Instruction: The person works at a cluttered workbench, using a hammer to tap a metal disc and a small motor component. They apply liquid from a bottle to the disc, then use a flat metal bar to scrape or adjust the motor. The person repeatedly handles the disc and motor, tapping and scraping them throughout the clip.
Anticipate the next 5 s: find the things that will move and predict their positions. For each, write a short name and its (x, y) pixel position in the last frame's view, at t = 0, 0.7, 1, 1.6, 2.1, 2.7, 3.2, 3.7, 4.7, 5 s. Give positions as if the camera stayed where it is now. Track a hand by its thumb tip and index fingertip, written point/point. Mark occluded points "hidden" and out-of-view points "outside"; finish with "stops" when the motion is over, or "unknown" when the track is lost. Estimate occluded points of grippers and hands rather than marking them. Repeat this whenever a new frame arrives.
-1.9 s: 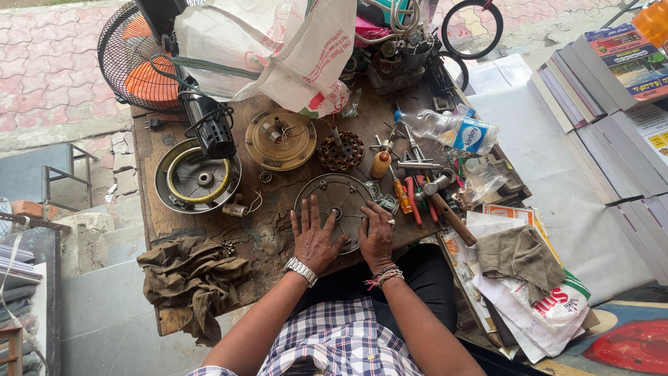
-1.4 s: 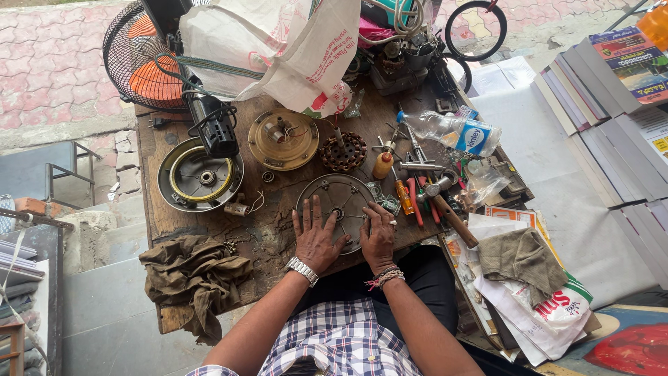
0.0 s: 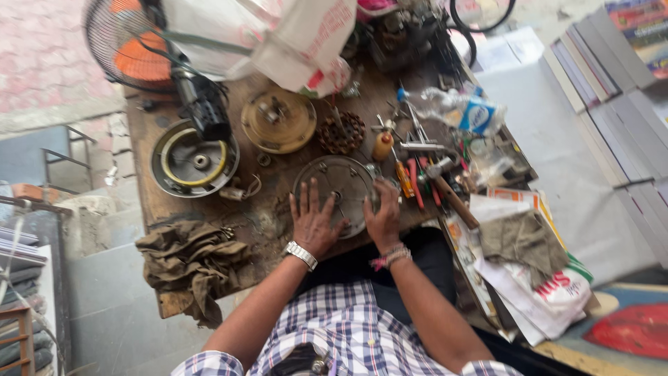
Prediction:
small oil bottle with red nozzle: (383, 146) (393, 137) (381, 162) (364, 192) (363, 199) (382, 162) (377, 152) stops
right hand: (367, 199)/(374, 183) (380, 139)/(399, 127) (375, 171)/(390, 146) (359, 202)/(367, 182) (357, 210)/(366, 191) (376, 174)/(394, 151) (373, 161)/(391, 141) (363, 195)/(369, 180) stops

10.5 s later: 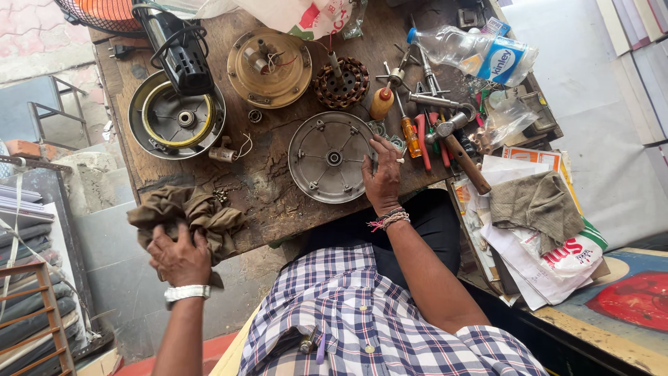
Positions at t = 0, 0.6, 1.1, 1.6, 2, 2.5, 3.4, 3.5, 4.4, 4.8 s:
gray metal fan cover disc: (334, 158) (334, 158) (334, 158) (334, 158) (334, 158) (334, 158) (334, 158) (334, 158) (334, 158) (313, 172)
crumpled olive-brown rag: (185, 220) (190, 229) (185, 231) (188, 229) (192, 229) (168, 231) stops
left hand: (196, 230)/(178, 222) (196, 231)/(176, 228) (183, 235)/(175, 239) (179, 234)/(175, 226) (187, 229)/(177, 227) (137, 187)/(191, 174) (263, 178)/(268, 175) (270, 182)/(273, 178) (321, 235)/(296, 194) (313, 221)/(292, 187)
right hand: (367, 157)/(373, 139) (364, 165)/(368, 150) (363, 166)/(365, 158) (363, 167)/(364, 158) (364, 167)/(364, 159) (367, 169)/(367, 162) (365, 162)/(366, 154) (364, 163)/(365, 155) (356, 173)/(372, 158) (351, 176)/(354, 169)

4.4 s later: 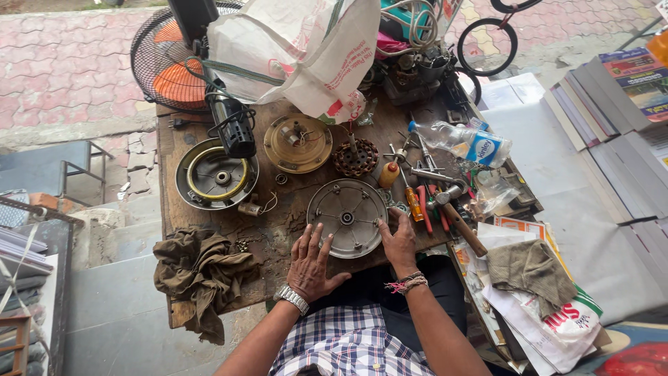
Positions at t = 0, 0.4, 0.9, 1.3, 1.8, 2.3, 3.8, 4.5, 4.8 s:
gray metal fan cover disc: (347, 218) (340, 220) (341, 220) (408, 209) (455, 184) (429, 194) (491, 195) (508, 204) (508, 204)
left hand: (348, 276)/(329, 235) (339, 264)/(324, 230) (343, 267)/(323, 229) (339, 260)/(318, 224) (341, 253)/(323, 220) (350, 253)/(333, 219) (347, 255)/(329, 220) (354, 254)/(338, 217) (370, 263)/(358, 223)
right hand: (380, 222)/(393, 210) (374, 225)/(375, 221) (377, 225)/(375, 220) (455, 222)/(456, 213) (479, 213)/(493, 208) (485, 216)/(497, 210) (487, 225)/(491, 226) (410, 259)/(406, 252) (411, 255)/(406, 248)

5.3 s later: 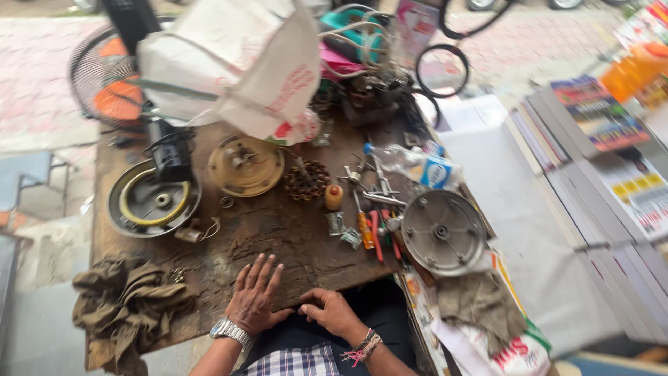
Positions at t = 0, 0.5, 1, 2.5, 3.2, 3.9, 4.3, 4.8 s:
left hand: (290, 312)/(281, 263) (284, 309)/(272, 263) (255, 344)/(239, 292) (238, 367)/(220, 309) (276, 356)/(259, 310) (257, 322)/(255, 299) (258, 317)/(255, 292) (256, 359)/(238, 303)
right hand: (305, 307)/(302, 300) (290, 318)/(290, 313) outside/(251, 374) outside (274, 280)/(277, 273) (274, 269)/(278, 267) (274, 290)/(277, 291) (287, 352)/(291, 359)

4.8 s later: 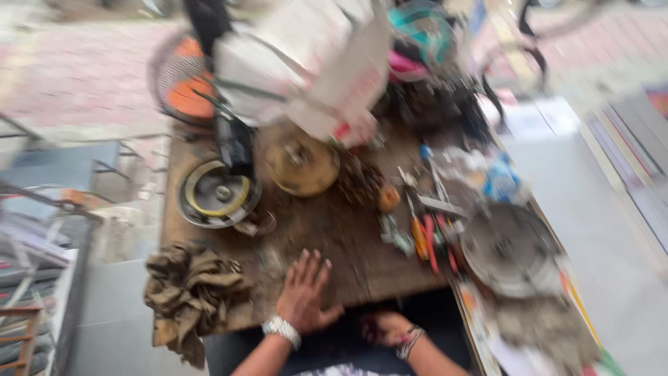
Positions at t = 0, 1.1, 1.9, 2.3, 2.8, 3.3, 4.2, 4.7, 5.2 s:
copper-wound motor stator with shaft: (360, 182) (360, 182) (350, 183) (326, 211) (332, 235) (321, 228) (307, 227) (324, 225) (333, 220)
flat metal file: hidden (395, 325) (350, 275) (350, 275) (350, 275) (349, 270) (383, 268) (409, 242) (380, 246)
left hand: (340, 313)/(325, 261) (313, 296)/(291, 267) (355, 303)/(331, 261) (354, 297)/(311, 257) (336, 255)/(318, 209) (320, 241)/(303, 205) (296, 228)/(290, 205) (314, 220)/(315, 201) (333, 223)/(315, 197)
right hand: (360, 317)/(363, 323) outside (335, 160)/(350, 157) (354, 182)/(345, 194) (373, 218)/(360, 223) (352, 276)/(365, 253) (395, 289)/(394, 276) (403, 267)/(404, 243) (386, 283)/(391, 251)

